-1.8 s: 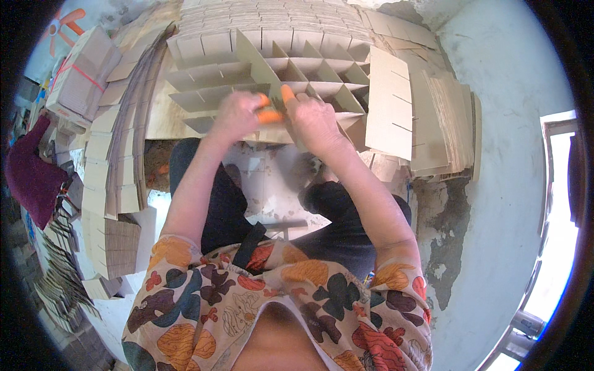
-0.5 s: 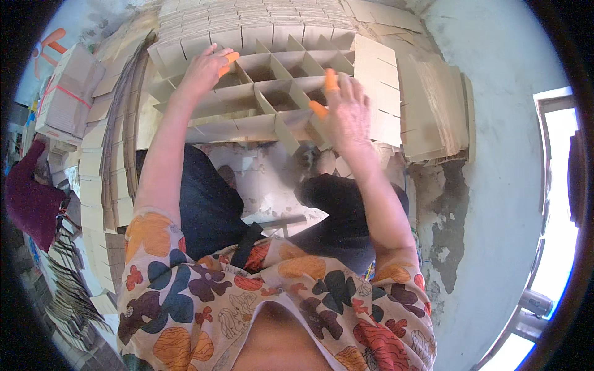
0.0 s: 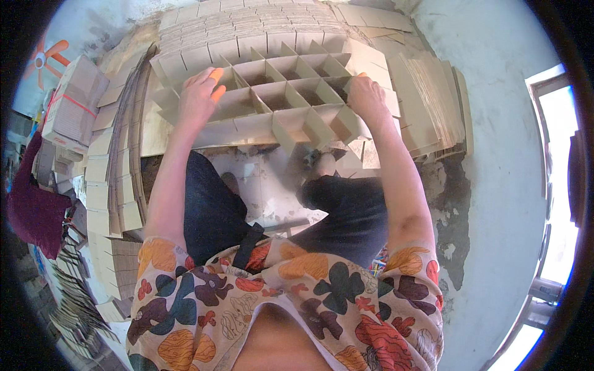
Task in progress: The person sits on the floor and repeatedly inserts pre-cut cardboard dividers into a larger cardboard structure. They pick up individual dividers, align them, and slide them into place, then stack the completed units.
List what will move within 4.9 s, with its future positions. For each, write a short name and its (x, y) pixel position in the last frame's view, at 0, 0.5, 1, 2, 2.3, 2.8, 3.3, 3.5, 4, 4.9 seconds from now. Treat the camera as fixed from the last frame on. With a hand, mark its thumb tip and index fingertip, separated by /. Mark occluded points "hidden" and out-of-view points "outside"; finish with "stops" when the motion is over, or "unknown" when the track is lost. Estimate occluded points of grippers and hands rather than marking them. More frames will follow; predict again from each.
cardboard divider grid: (265, 95) (223, 106) (222, 112) (297, 91) (287, 94) (269, 93) (283, 93) (283, 93) (283, 93) (278, 74)
short slotted cardboard divider: (373, 72) (252, 81) (221, 93) (215, 93) (215, 98) (223, 108) (227, 109) (227, 109) (227, 109) hidden
short slotted cardboard divider: hidden hidden hidden hidden hidden hidden (399, 105) (399, 105) (408, 104) (217, 83)
left hand: (221, 87)/(219, 72) (211, 128)/(200, 117) (216, 131)/(212, 127) (220, 131)/(217, 126) (222, 132)/(217, 127) (222, 129)/(219, 124) (223, 135)/(215, 112) (218, 136)/(209, 112) (215, 134)/(205, 114) (197, 138)/(193, 129)
right hand: (353, 92)/(363, 80) (290, 61)/(289, 49) (251, 76)/(246, 70) (244, 92)/(234, 73) (244, 102)/(240, 99) (243, 113)/(241, 108) (418, 111)/(428, 99) (422, 130)/(433, 118) (432, 116)/(439, 116) (247, 92)/(243, 66)

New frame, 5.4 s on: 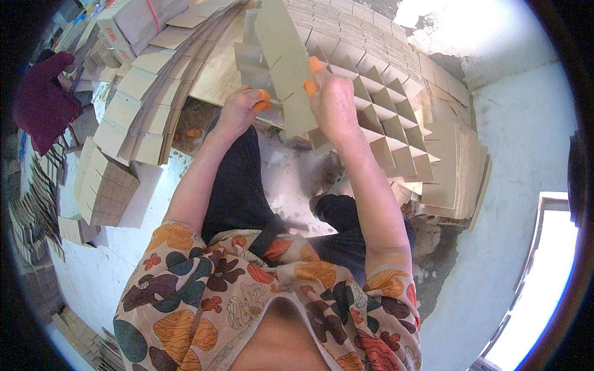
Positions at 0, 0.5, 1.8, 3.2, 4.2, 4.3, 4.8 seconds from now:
cardboard divider grid: (360, 107) (357, 106) (323, 101) hidden hidden hidden hidden
left hand: (266, 107)/(265, 100) (269, 105)/(268, 99) (289, 85)/(304, 51) (197, 78)/(189, 66) (284, 142)/(281, 135) stops
right hand: (310, 86)/(314, 70) (304, 86)/(305, 83) (357, 104)/(375, 94) (435, 213)/(447, 202) (442, 190)/(456, 188) (442, 188)/(455, 187) (447, 189)/(456, 189)

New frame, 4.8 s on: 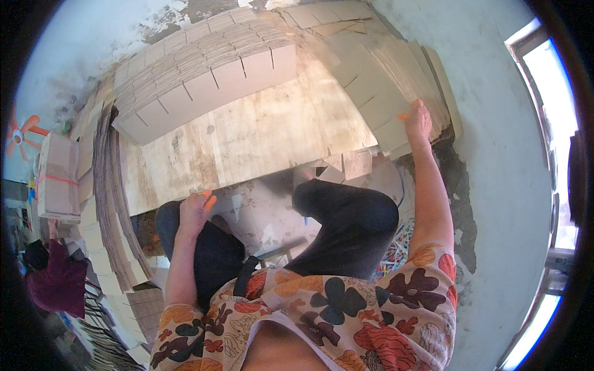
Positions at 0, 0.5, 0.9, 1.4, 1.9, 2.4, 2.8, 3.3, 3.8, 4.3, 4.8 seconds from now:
short slotted cardboard divider: (379, 100) (390, 28) (307, 40) (301, 44) (287, 51) (288, 46) (285, 47) (286, 47) (289, 50) (290, 55) (291, 60)
long slotted cardboard strip: (206, 96) (206, 96) (206, 96) (212, 103) (215, 119) (225, 126) (257, 122) (256, 123) (259, 124) (261, 127) (263, 132)
long slotted cardboard strip: hidden hidden hidden hidden (195, 88) (195, 88) (195, 88) (194, 88) (198, 88) (207, 94) (211, 98)
left hand: (212, 200)/(208, 195) (226, 109)/(217, 98) (249, 65)/(245, 53) (255, 76)/(258, 75) (276, 91)/(277, 88) (284, 97)/(274, 90) (244, 66)/(243, 53) (245, 67)/(244, 65) (251, 64)/(252, 61) (260, 72)/(263, 69) (266, 76)/(267, 73)
right hand: (403, 113)/(412, 106) (397, 75)/(409, 66) (327, 70)/(341, 40) (317, 71)/(329, 39) (314, 82)/(319, 52) (309, 93)/(314, 66) (308, 95)/(313, 61) (309, 95)/(314, 58) (312, 95)/(315, 59) (312, 98)/(314, 65) (315, 104)/(314, 74)

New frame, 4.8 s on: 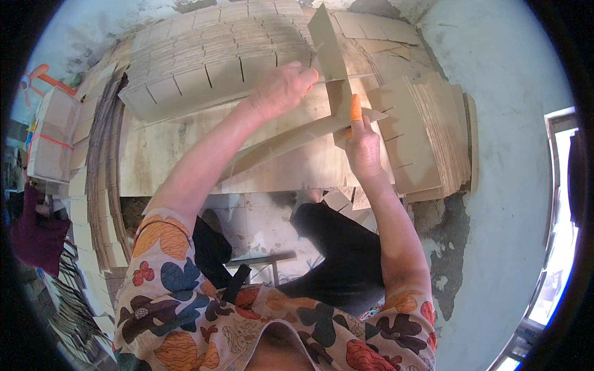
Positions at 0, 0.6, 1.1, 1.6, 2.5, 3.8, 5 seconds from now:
short slotted cardboard divider: (334, 72) (333, 73) (333, 72) (342, 81) (339, 91) (336, 124) (353, 124)
long slotted cardboard strip: (283, 144) (286, 151) (285, 152) (291, 161) (288, 169) (281, 177) (285, 179)
long slotted cardboard strip: (237, 100) (275, 115) (275, 117) (282, 127) (279, 134) (275, 149) (279, 146)
long slotted cardboard strip: (221, 78) (221, 78) (220, 78) (227, 85) (227, 90) (256, 104) (265, 115)
left hand: (303, 85)/(305, 81) (288, 63)/(287, 52) (285, 61)/(286, 61) (292, 73)/(288, 69) (300, 69)/(296, 64) (280, 95)/(274, 89) (256, 113)/(261, 89)
right hand: (347, 128)/(356, 97) (350, 139)/(360, 105) (353, 141)/(362, 106) (358, 152)/(369, 117) (359, 159)/(367, 124) (371, 163)/(364, 148) (378, 165)/(375, 147)

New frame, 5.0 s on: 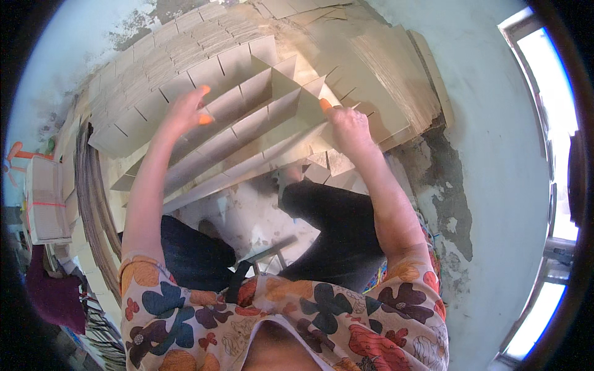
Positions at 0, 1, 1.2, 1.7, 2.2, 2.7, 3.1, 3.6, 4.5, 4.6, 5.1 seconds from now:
long slotted cardboard strip: (255, 167) (253, 165) (253, 165) (253, 165) (253, 165) (228, 174) (225, 177) stops
long slotted cardboard strip: (237, 137) (189, 160) stops
long slotted cardboard strip: (213, 113) (184, 127) (184, 127) (184, 127) (184, 127) (184, 127) (184, 127) (184, 127) (179, 130) (181, 128) (177, 121)
bunch of short cardboard dividers: hidden (362, 79) (363, 79) (387, 79) (324, 112) (281, 94) stops
short slotted cardboard divider: hidden hidden hidden hidden (336, 91) (308, 86) (289, 95) (276, 106) (267, 104) stops
left hand: (210, 115)/(208, 93) (175, 137)/(171, 117) (176, 139)/(171, 119) (221, 180)/(211, 158) (228, 175)/(221, 169) (256, 169)/(250, 155) (259, 158)/(252, 157) (262, 157)/(252, 153) (223, 98)/(222, 87) (225, 94)/(225, 84) (223, 90)/(220, 86)
right hand: (337, 125)/(329, 109) (375, 116)/(384, 103) (377, 106)/(385, 94) (411, 82)/(426, 80) (363, 103)/(369, 102) (349, 88)/(351, 61) (322, 98)/(329, 91) (305, 118)/(300, 104) (305, 112)/(301, 107) (306, 114)/(303, 108) (296, 107)/(287, 95)

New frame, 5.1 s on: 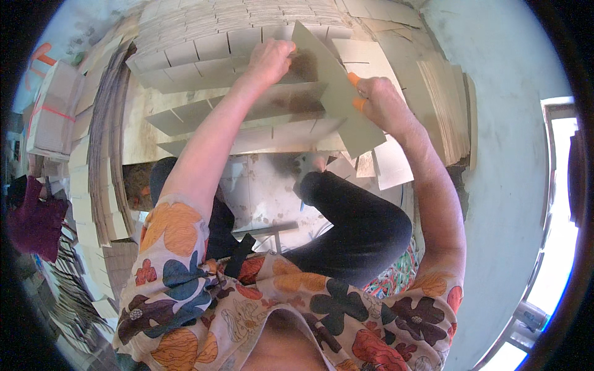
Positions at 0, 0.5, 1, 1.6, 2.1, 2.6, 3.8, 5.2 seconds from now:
long slotted cardboard strip: (260, 139) (256, 138) (254, 138) (268, 142) (252, 144) (236, 148) (231, 145) (226, 182)
short slotted cardboard divider: (334, 88) (335, 90) (327, 96) (330, 104) stops
short slotted cardboard divider: (373, 72) (373, 72) (373, 72) (379, 107) (400, 95) (328, 94) (299, 102) (282, 154)
left hand: (290, 59)/(288, 54) (306, 133)/(305, 126) (305, 136)/(298, 126) (292, 129)/(280, 107) (287, 140)/(284, 131) (277, 138)/(273, 128) (283, 131)/(279, 127) unknown
right hand: (360, 100)/(354, 87) (374, 130)/(368, 119) (353, 143)/(351, 137) (396, 120)/(406, 117) (430, 106)/(433, 104) (363, 94)/(367, 80) (324, 123)/(322, 103) (266, 171)/(152, 187)

